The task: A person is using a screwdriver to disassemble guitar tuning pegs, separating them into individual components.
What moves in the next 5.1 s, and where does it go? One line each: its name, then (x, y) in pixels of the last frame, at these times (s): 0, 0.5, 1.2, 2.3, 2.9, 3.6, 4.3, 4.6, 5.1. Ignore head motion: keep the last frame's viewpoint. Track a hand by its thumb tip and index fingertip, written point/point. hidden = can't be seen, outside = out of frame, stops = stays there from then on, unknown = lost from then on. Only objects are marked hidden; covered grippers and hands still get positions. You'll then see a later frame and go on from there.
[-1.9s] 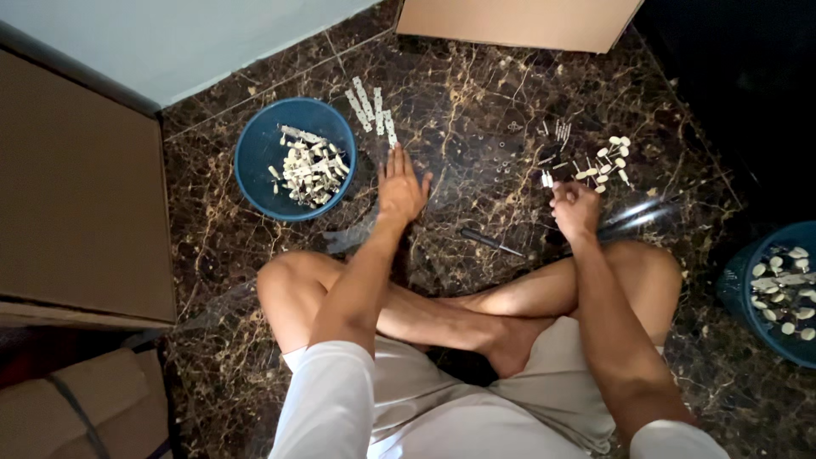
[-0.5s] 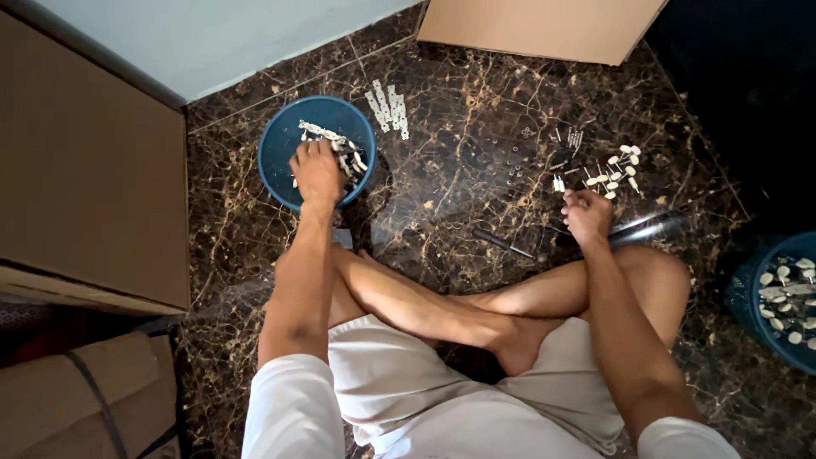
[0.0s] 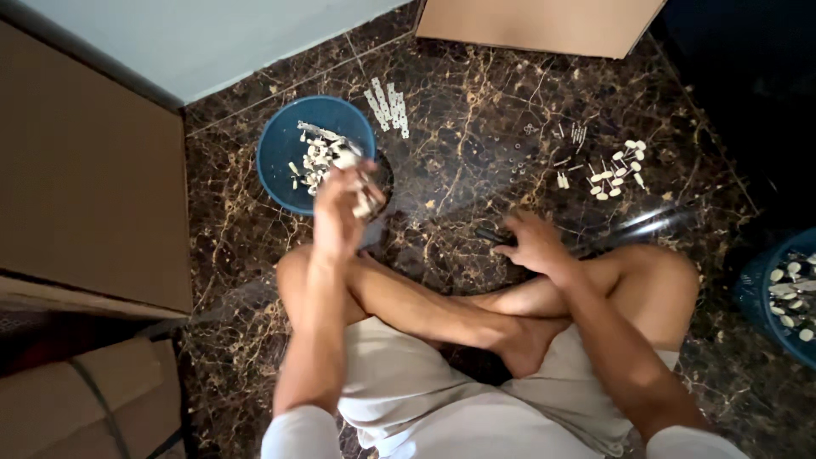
black-handled screwdriver: (500, 240) (518, 210) (597, 303) (585, 304) (568, 306) (547, 309) (553, 288) (556, 292) (552, 296)
three-peg guitar tuner assembly: (358, 181) (446, 263) (501, 324) (508, 320) (507, 320) (505, 330) stops
left hand: (350, 164)/(369, 156) (434, 237)/(458, 226) (492, 287)/(505, 288) (488, 274)/(504, 295) (489, 269)/(503, 296) (494, 276)/(519, 311) (493, 279)/(505, 312) (494, 283)/(516, 315) (493, 281)/(505, 312)
right hand: (493, 244)/(504, 225) (517, 211)/(516, 194) (664, 304)/(626, 341) (649, 290)/(594, 323) (635, 263)/(598, 313) (570, 340)/(579, 310) (558, 321)/(592, 278) (553, 325)/(588, 268) (536, 317)/(586, 282)

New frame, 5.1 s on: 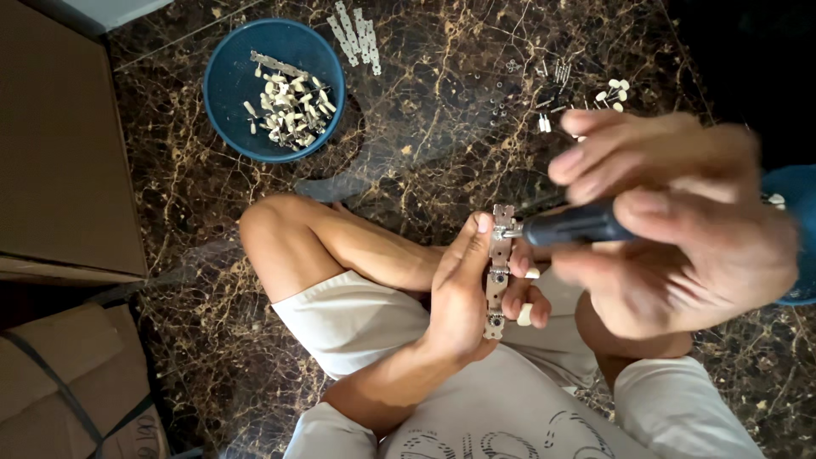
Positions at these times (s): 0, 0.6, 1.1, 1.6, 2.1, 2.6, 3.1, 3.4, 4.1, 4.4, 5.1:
black-handled screwdriver: (571, 226) (576, 212) (571, 208) (570, 206) (589, 231) (485, 163) hidden hidden hidden hidden hidden
three-peg guitar tuner assembly: (498, 272) (497, 271) (496, 271) (495, 269) (495, 267) (495, 266) (486, 259) (486, 256) (487, 231) stops
left hand: (487, 220)/(500, 252) (486, 215)/(512, 274) (488, 216)/(510, 263) (485, 217)/(506, 253) (484, 216)/(497, 247) (481, 216)/(508, 232) (469, 212)/(495, 219) (467, 207)/(468, 198) (472, 218)/(479, 226) (466, 220)/(480, 223) (464, 214)/(476, 217)
right hand: (552, 250)/(632, 200) (628, 230)/(662, 184) (579, 238)/(639, 185) (561, 219)/(631, 178) (607, 258)/(699, 223) (467, 156)/(460, 144) (475, 154)/(479, 146) (524, 233)/(531, 236) (477, 222)/(494, 221) (476, 225)/(496, 224) (485, 226)/(493, 220)

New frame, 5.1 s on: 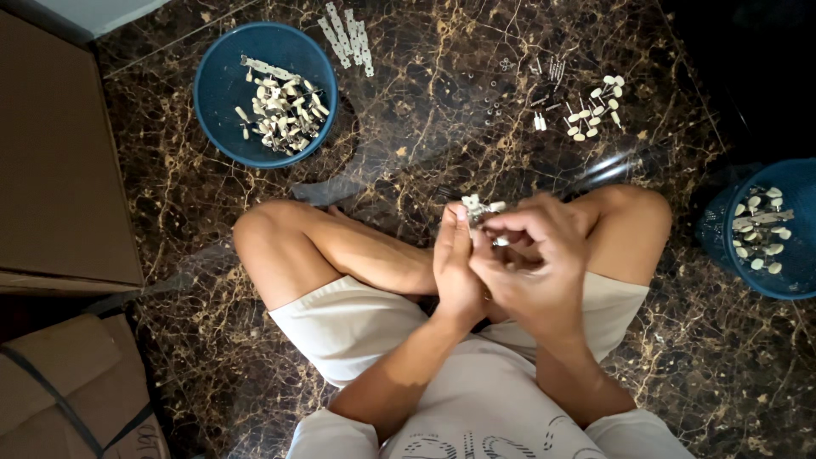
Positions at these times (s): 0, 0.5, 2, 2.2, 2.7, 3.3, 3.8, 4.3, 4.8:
black-handled screwdriver: hidden (470, 198) (470, 198) (470, 198) (470, 198) (470, 198) (504, 170) (555, 128) (646, 264)
three-peg guitar tuner assembly: (481, 229) (431, 259) (463, 263) (464, 263) (467, 262) (441, 244) (449, 240) (476, 252) (497, 269)
white tuner string post: hidden hidden hidden hidden hidden (570, 149) (589, 148) stops
left hand: (459, 215)/(470, 218) (410, 227)/(426, 227) (454, 222)/(461, 195) (456, 218)/(481, 209) (471, 223)/(488, 233) (429, 217)/(449, 213) (433, 233)/(458, 210) (467, 265)/(484, 222) (487, 284)/(501, 234)
right hand: (479, 229)/(487, 223) (509, 138)/(524, 135) (479, 247)/(480, 234) (475, 250)/(474, 234) (483, 248)/(482, 237) (559, 151)/(560, 147) (455, 205)/(463, 179) (545, 140)/(586, 67) (608, 273)/(755, 239)

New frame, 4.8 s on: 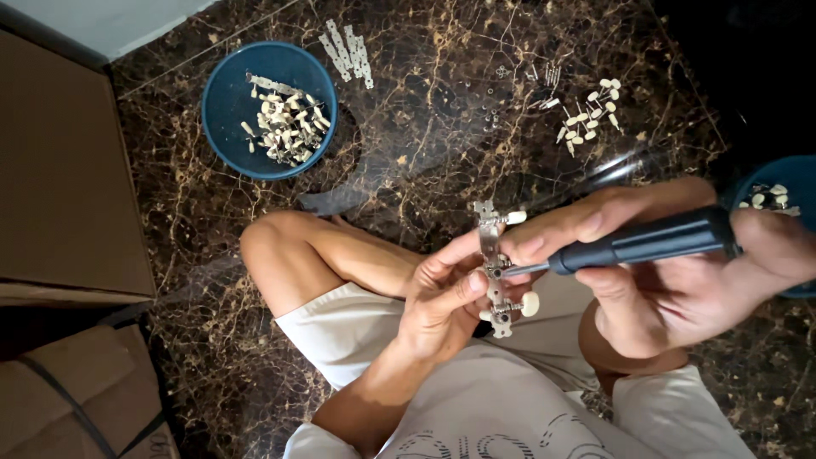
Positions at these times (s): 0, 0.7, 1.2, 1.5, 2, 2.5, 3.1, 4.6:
black-handled screwdriver: (618, 249) (612, 274) (622, 258) (610, 267) (575, 248) (575, 253) (572, 233) (569, 247)
three-peg guitar tuner assembly: (493, 268) (497, 250) (509, 255) (515, 262) (496, 243) stops
left hand: (483, 282)/(497, 233) (492, 262)/(496, 217) (501, 262)/(500, 224) (505, 267)/(508, 236) (486, 251)/(495, 209) (484, 258)/(490, 211) (491, 260)/(497, 216) (492, 257)/(500, 210)
right hand: (593, 263)/(714, 219) (630, 307)/(671, 285) (644, 243)/(599, 280) (628, 260)/(607, 295) (562, 269)/(613, 225) (626, 251)/(569, 220) (559, 242)/(619, 189) (548, 276)/(617, 219)

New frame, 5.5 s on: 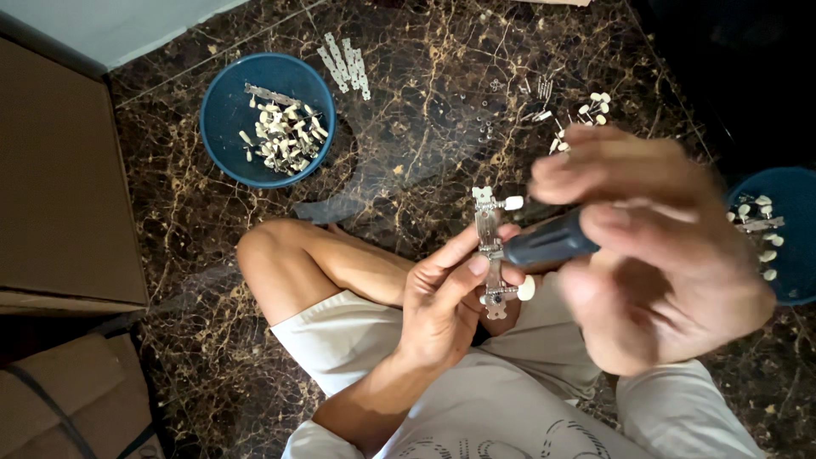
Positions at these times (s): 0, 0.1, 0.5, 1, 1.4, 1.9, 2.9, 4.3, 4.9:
black-handled screwdriver: (548, 241) (552, 246) (551, 248) (550, 238) (561, 246) (555, 253) (551, 236) (491, 205) (491, 205)
three-peg guitar tuner assembly: (491, 252) (491, 254) (490, 254) (488, 254) (487, 255) (489, 257) (486, 254) (474, 243) (474, 236)
left hand: (484, 263)/(491, 219) (486, 266)/(491, 219) (484, 266)/(487, 220) (483, 264)/(487, 220) (480, 269)/(472, 225) (482, 270)/(481, 226) (480, 265)/(477, 224) (466, 259)/(472, 207) (472, 254)/(470, 207)
right hand: (571, 264)/(596, 214) (538, 270)/(598, 224) (557, 270)/(601, 239) (566, 267)/(597, 224) (569, 259)/(611, 219) (553, 260)/(584, 269) (533, 255)/(595, 206) (519, 165)/(524, 164) (473, 245)/(487, 235)

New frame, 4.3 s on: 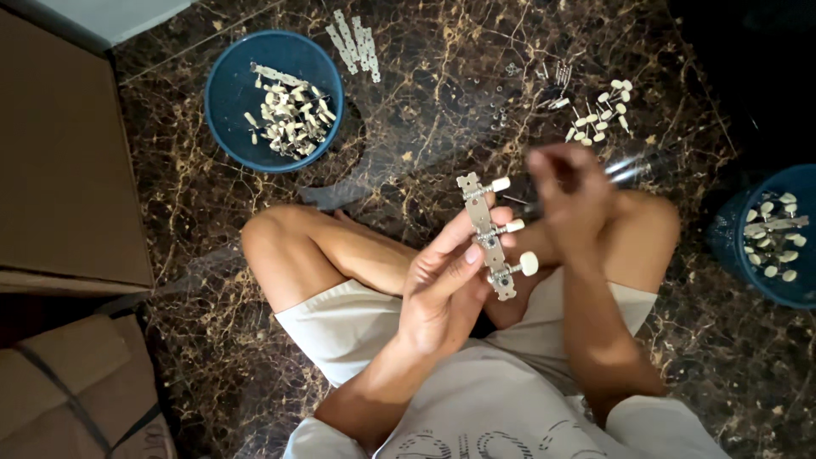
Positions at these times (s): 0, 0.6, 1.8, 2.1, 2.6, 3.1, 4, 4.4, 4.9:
black-handled screwdriver: (520, 200) (520, 200) (520, 200) (520, 200) (520, 200) (559, 210) (651, 235) (619, 225) (617, 261)
three-peg guitar tuner assembly: (487, 237) (487, 229) (475, 233) (475, 234) (475, 234) (482, 237) (507, 266) stops
left hand: (479, 253)/(486, 199) (484, 247)/(484, 199) (463, 222)/(471, 213) (465, 220)/(471, 211) (462, 217)/(466, 208) (468, 208)/(484, 209) (490, 234)/(494, 246) stops
right hand: (536, 155)/(541, 154) (488, 240)/(502, 230) (475, 233)/(485, 231) (472, 235)/(483, 235) (486, 234)/(495, 226) (484, 188)/(484, 180) (604, 251)/(784, 163) (602, 264)/(740, 173) (597, 319)/(734, 243)

